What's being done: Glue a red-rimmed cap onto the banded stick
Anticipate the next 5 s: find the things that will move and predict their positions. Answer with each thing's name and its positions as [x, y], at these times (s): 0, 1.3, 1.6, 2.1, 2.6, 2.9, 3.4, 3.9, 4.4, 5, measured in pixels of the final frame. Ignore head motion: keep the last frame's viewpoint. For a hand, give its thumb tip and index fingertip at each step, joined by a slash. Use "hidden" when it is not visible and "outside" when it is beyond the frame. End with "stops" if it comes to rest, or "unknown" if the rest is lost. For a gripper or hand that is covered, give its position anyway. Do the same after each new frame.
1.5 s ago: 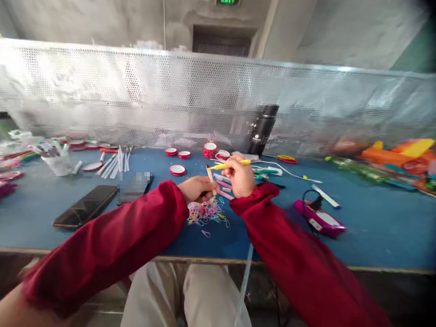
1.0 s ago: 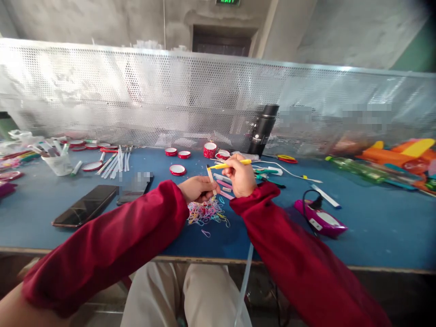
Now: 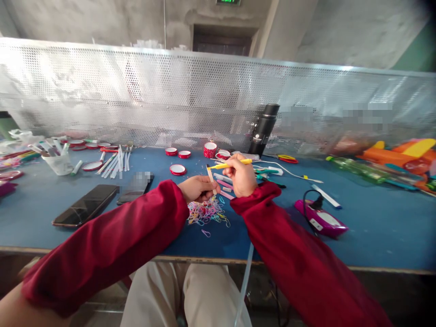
yellow marker pen: [231, 164] [231, 165] [230, 165] [230, 165] [230, 165] [229, 165] [229, 162] [220, 168] stops
right hand: [227, 161]/[230, 165] [226, 161]/[230, 166] [225, 162]/[229, 166] [224, 162]/[229, 166] [224, 162]/[228, 166] [225, 162]/[227, 166] [228, 154]/[220, 157] [209, 169]/[212, 165] stops

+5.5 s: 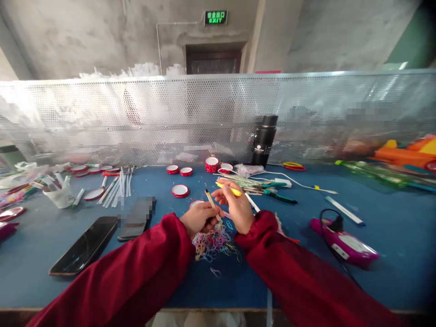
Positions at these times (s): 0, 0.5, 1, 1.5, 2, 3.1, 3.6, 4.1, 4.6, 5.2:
right hand: [223, 185]/[219, 184] [231, 183]/[231, 189] stops

